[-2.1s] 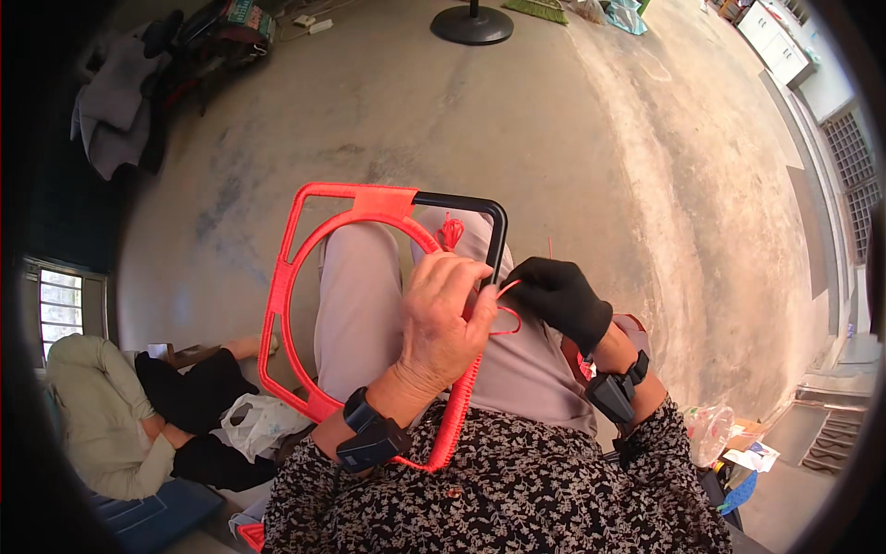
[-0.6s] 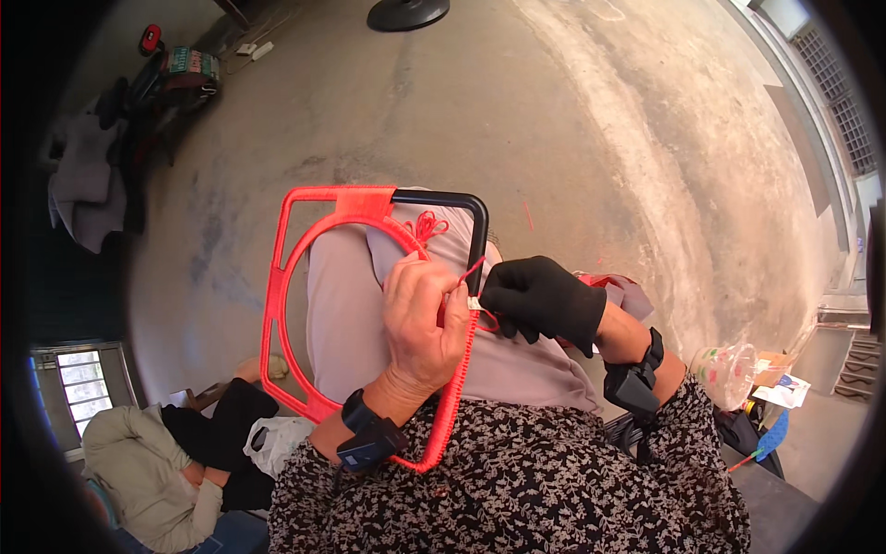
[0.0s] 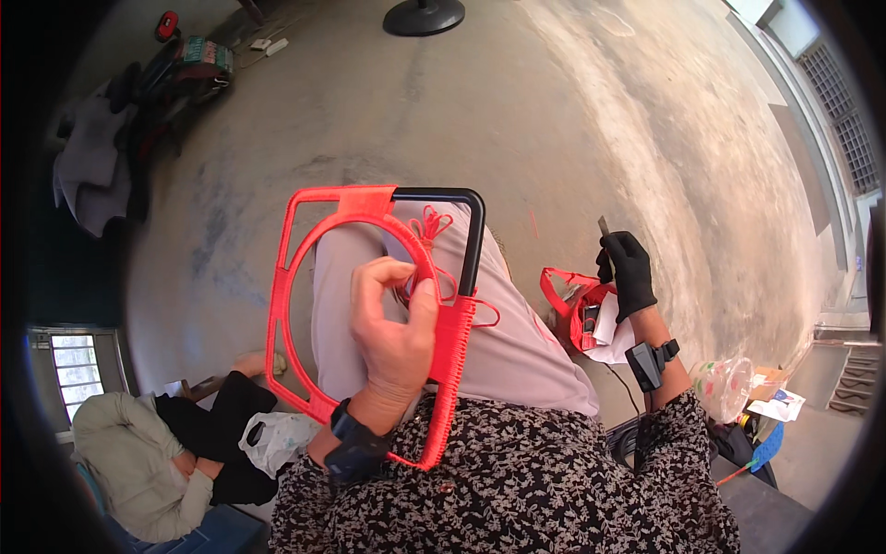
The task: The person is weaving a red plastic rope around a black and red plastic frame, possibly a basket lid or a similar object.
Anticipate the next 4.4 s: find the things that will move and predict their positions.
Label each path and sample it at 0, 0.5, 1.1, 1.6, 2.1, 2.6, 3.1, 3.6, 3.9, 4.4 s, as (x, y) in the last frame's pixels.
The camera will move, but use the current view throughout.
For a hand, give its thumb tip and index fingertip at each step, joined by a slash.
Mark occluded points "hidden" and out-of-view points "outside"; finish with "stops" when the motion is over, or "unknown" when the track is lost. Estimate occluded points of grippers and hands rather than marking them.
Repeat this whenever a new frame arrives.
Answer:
red and black woven frame: (371, 316) (337, 332) (288, 386) (283, 391) (291, 392) (302, 375) (304, 373) (300, 375) (296, 377) (305, 376)
bundle of red plastic rope: (428, 242) (455, 264) (502, 226) (523, 181) (591, 136) (617, 139) (392, 296) (326, 315) (324, 322) (434, 294)
left hand: (431, 284)/(420, 274) (418, 304)/(435, 312) (338, 320)/(359, 330) (323, 311)/(345, 320) (338, 321)/(356, 323) (354, 322)/(374, 326) (348, 326)/(344, 301) (343, 331)/(346, 312) (300, 324)/(329, 297) (348, 327)/(348, 303)
right hand: (607, 239)/(602, 243) (491, 324)/(485, 261) (505, 199)/(491, 177) (529, 160)/(536, 165) (599, 120)/(587, 125) (621, 116)/(605, 113) (383, 324)/(373, 295) (349, 307)/(333, 250) (348, 332)/(324, 308) (449, 292)/(438, 260)

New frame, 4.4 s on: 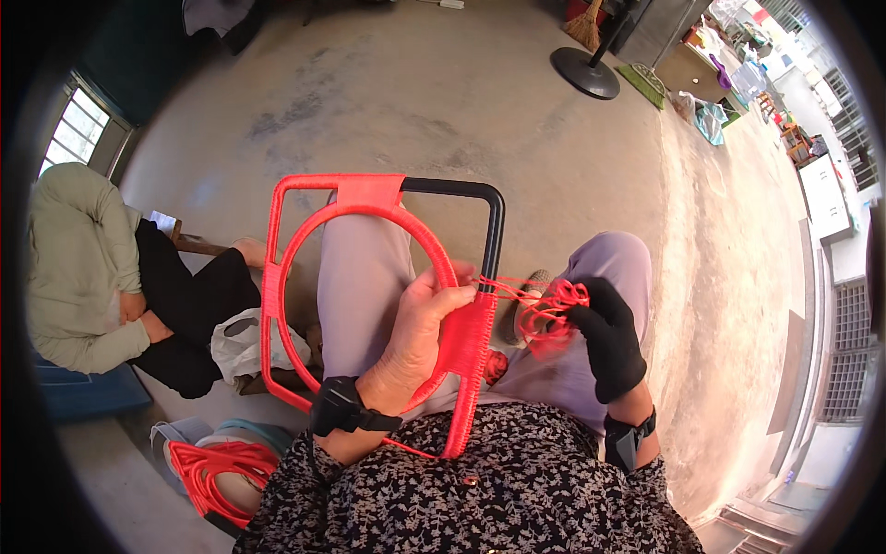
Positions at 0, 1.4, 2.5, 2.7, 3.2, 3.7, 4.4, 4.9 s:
bundle of red plastic rope: (552, 307) (638, 309) (526, 292) (525, 299) (554, 317) (556, 315) (644, 320) (681, 337)
left hand: (466, 291)/(469, 270) (475, 295)/(477, 261) (477, 295)/(478, 283) (477, 294)/(478, 284) (475, 288)/(477, 288) (481, 289)/(488, 293) (475, 283)/(492, 288) (481, 289)/(496, 294)
right hand: (571, 313)/(568, 285) (624, 298)/(618, 291) (505, 301)/(506, 289) (503, 308)/(504, 293) (534, 314)/(530, 302) (583, 266)/(560, 292) (683, 290)/(667, 283) (705, 327)/(699, 327)

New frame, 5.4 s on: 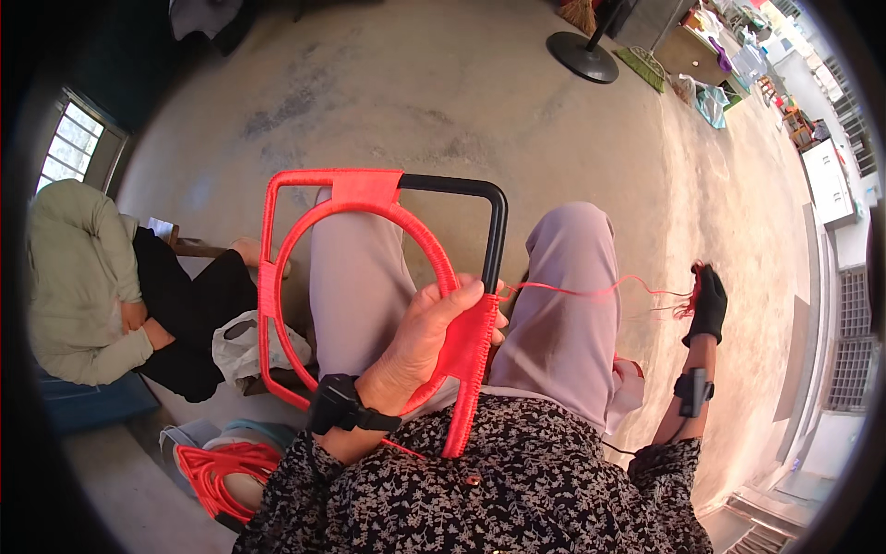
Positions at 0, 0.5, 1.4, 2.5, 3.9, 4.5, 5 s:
bundle of red plastic rope: (691, 292) (469, 238) (696, 340) (602, 296) (623, 282) (485, 252) (494, 265)
left hand: (478, 286)/(495, 291) (461, 275)/(466, 254) (485, 300)/(484, 294) (485, 300)/(483, 289) (477, 285)/(481, 287) (476, 272)/(485, 254) (440, 270)/(468, 267)
right hand: (708, 266)/(700, 263) (496, 286)/(483, 262) (719, 308)/(693, 278) (570, 293)/(559, 276) (584, 301)/(583, 285) (496, 264)/(496, 253) (486, 285)/(497, 240)

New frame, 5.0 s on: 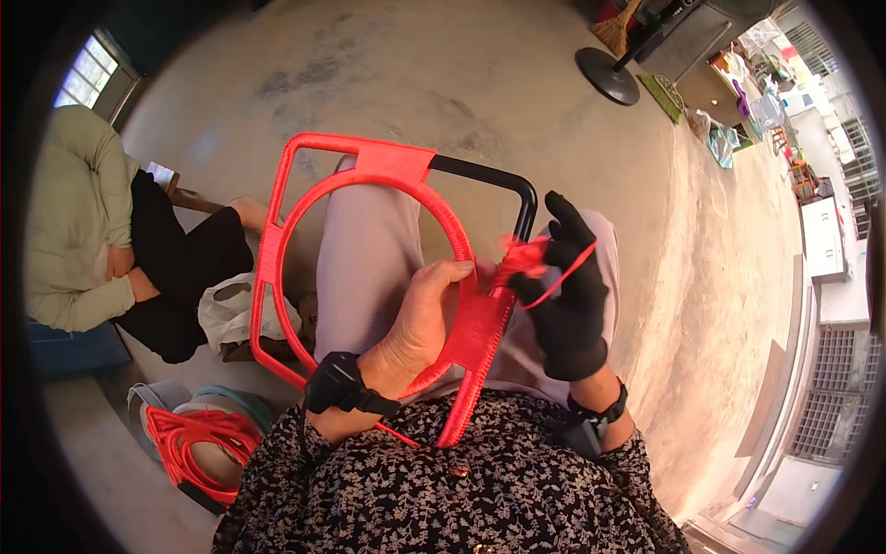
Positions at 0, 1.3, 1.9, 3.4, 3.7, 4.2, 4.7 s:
red and black woven frame: (388, 281) (394, 279) (391, 279) (327, 285) (334, 292) (364, 292) (391, 307)
bundle of red plastic rope: (522, 260) (646, 298) (542, 294) (508, 248) (400, 274) (395, 300) (439, 315)
left hand: (464, 258)/(490, 259) (498, 288)/(499, 270) (498, 286)/(500, 273) (308, 225)/(382, 219) (292, 253)/(365, 270) (335, 265)/(391, 308) (379, 273)/(436, 259)
right hand: (511, 280)/(528, 237) (631, 291)/(628, 276) (528, 299)/(525, 286) (471, 263)/(469, 230) (384, 291)/(374, 249) (381, 315)/(377, 257) (416, 311)/(429, 276)

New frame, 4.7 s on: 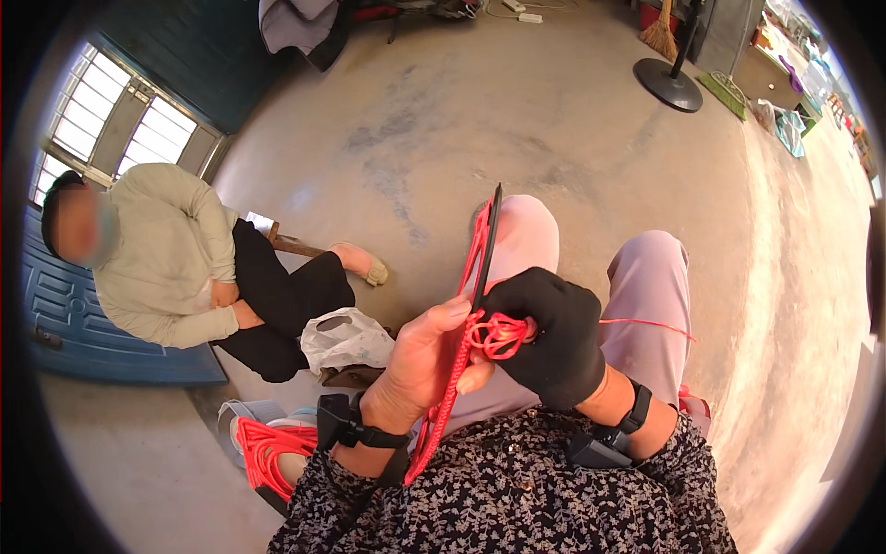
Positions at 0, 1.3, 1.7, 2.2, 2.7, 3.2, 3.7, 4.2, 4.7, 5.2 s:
red and black woven frame: (464, 330) (457, 308) (458, 307) (456, 299) (460, 299) (462, 301) (458, 301) (458, 300) (456, 303) (452, 303)
bundle of red plastic rope: (501, 335) (614, 323) (621, 316) (618, 311) (636, 294) (586, 307) (586, 306) (592, 322) (592, 317) (597, 330)
left hand: (451, 301)/(504, 289) (544, 295)/(556, 307) (550, 306)/(559, 306) (546, 297)/(549, 302) (538, 298)/(548, 296) (543, 303)/(545, 304) (547, 310)/(543, 304) (543, 297)/(547, 303) (545, 311)/(548, 320) (555, 311)/(553, 315)
right hand: (484, 332)/(490, 301) (637, 282)/(618, 307) (620, 289)/(617, 314) (613, 283)/(591, 292) (611, 290)/(606, 279) (561, 310)/(560, 305) (561, 307)/(560, 299) (569, 322)/(573, 304) (566, 329)/(568, 323) (608, 292)/(596, 312)

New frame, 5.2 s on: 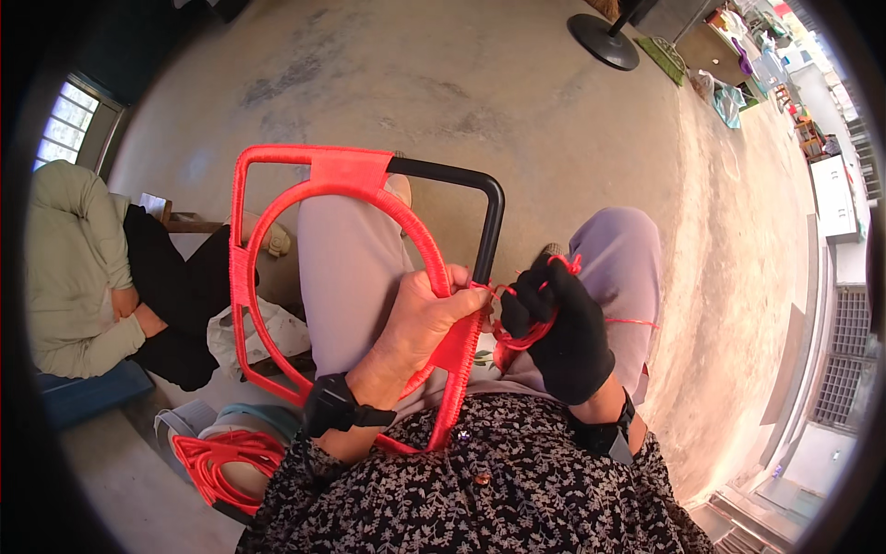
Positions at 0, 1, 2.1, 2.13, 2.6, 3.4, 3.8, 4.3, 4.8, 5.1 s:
bundle of red plastic rope: (540, 313) (663, 300) (534, 280) (532, 276) (695, 310) (694, 279) (759, 311) (683, 270) (631, 281) (584, 283)
left hand: (487, 289)/(485, 293) (478, 278)/(485, 289) (526, 318)/(519, 299) (525, 317)/(518, 300) (524, 315)/(530, 272) (523, 333)/(523, 332) (463, 310)/(471, 298) (431, 267)/(434, 258) (475, 283)/(463, 274) (476, 273)/(465, 282)
right hand: (552, 268)/(539, 291) (691, 293)/(691, 286) (556, 277)/(533, 253) (554, 280)/(533, 254) (722, 273)/(693, 251) (685, 241)/(660, 220) (759, 288)/(749, 271) (695, 259)/(695, 236) (632, 293)/(633, 263) (594, 292)/(591, 268)

